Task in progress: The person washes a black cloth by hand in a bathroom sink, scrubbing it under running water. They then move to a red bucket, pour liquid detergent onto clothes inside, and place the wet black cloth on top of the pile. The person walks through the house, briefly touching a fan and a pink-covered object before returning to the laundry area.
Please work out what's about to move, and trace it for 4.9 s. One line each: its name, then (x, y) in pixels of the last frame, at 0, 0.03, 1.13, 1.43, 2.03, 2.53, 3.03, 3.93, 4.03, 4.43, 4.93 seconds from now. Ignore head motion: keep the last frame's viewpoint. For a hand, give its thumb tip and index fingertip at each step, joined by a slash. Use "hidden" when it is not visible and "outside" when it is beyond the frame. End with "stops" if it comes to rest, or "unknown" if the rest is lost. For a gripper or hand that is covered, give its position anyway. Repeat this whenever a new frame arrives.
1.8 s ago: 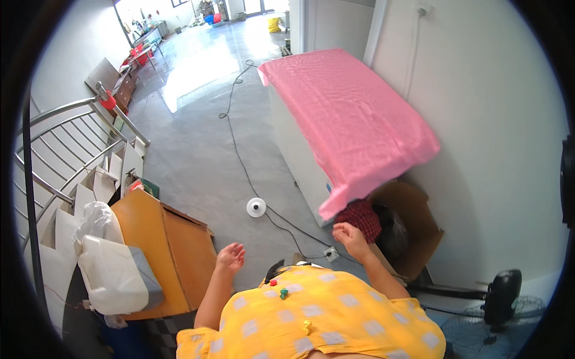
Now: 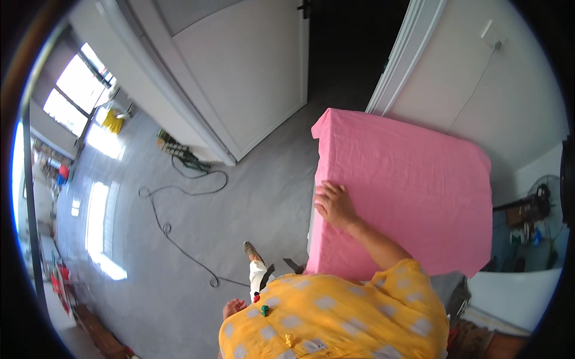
left hand: (233, 299)/(235, 299) (230, 293)/(232, 294) (240, 104)/(241, 105) (277, 74)/(278, 76) (324, 48)/(322, 48) (376, 45)/(376, 49) (352, 26)/(352, 28) (327, 8)/(327, 9) (325, 9)/(325, 10) outside outside
right hand: (318, 204)/(318, 195) (318, 205)/(318, 197) (304, 81)/(306, 77) (330, 66)/(332, 65) (436, 8)/(448, 9) outside/(477, 4) (415, 21)/(416, 23) outside outside outside outside

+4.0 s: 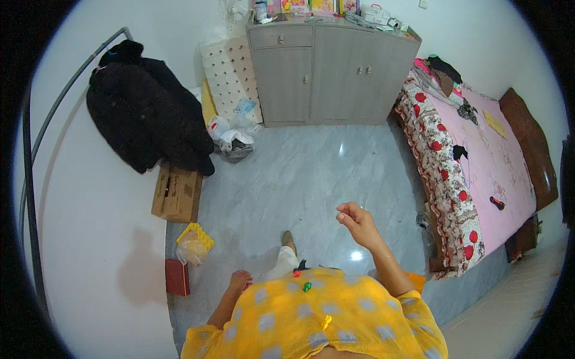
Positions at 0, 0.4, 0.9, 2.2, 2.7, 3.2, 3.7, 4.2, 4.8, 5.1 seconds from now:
left hand: (248, 272)/(250, 272) (259, 156)/(259, 157) (262, 117)/(261, 120) (284, 114)/(284, 117) (299, 140)/(297, 143) (299, 133)/(299, 136) (306, 144)/(306, 149) (342, 212)/(342, 215) (366, 290)/(365, 290) (365, 305)/(365, 303)
right hand: (342, 217)/(341, 213) (358, 148)/(357, 149) (335, 71)/(335, 73) (269, 18)/(270, 18) (271, 19)/(274, 19) (268, 20)/(273, 18) (258, 33)/(260, 33) (261, 137)/(261, 131) (246, 302)/(240, 295) outside/(265, 358)

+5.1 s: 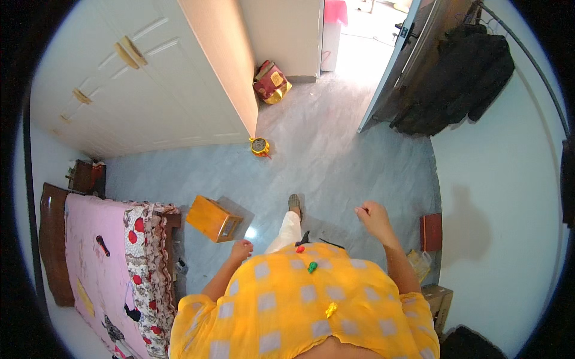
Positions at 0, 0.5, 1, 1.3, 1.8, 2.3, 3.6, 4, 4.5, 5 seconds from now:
left hand: (253, 244)/(253, 244) (277, 115)/(276, 116) (294, 32)/(287, 27) outside outside outside outside outside outside outside
right hand: (359, 212)/(366, 216) (368, 142)/(373, 150) (355, 62)/(361, 67) (357, 44)/(360, 49) (367, 31)/(368, 35) (378, 14)/(380, 17) (377, 3)/(378, 5) outside outside outside

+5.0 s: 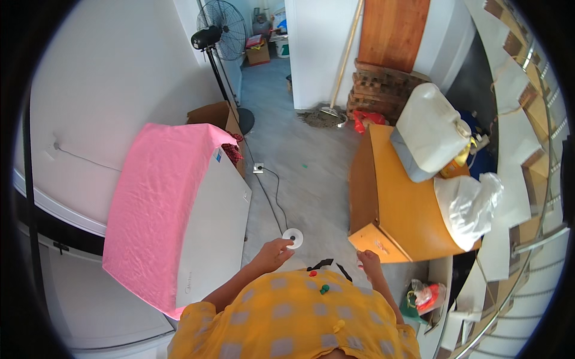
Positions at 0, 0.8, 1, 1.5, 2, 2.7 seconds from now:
left hand: (290, 253)/(290, 245) (292, 139)/(290, 137) (292, 126)/(289, 127) (291, 99)/(288, 102) (267, 67)/(264, 69) (257, 53)/(254, 56)
right hand: (358, 252)/(358, 259) (350, 144)/(351, 150) (345, 126)/(346, 130) (315, 83)/(319, 85) (287, 65)/(291, 67) (263, 69)/(266, 70)

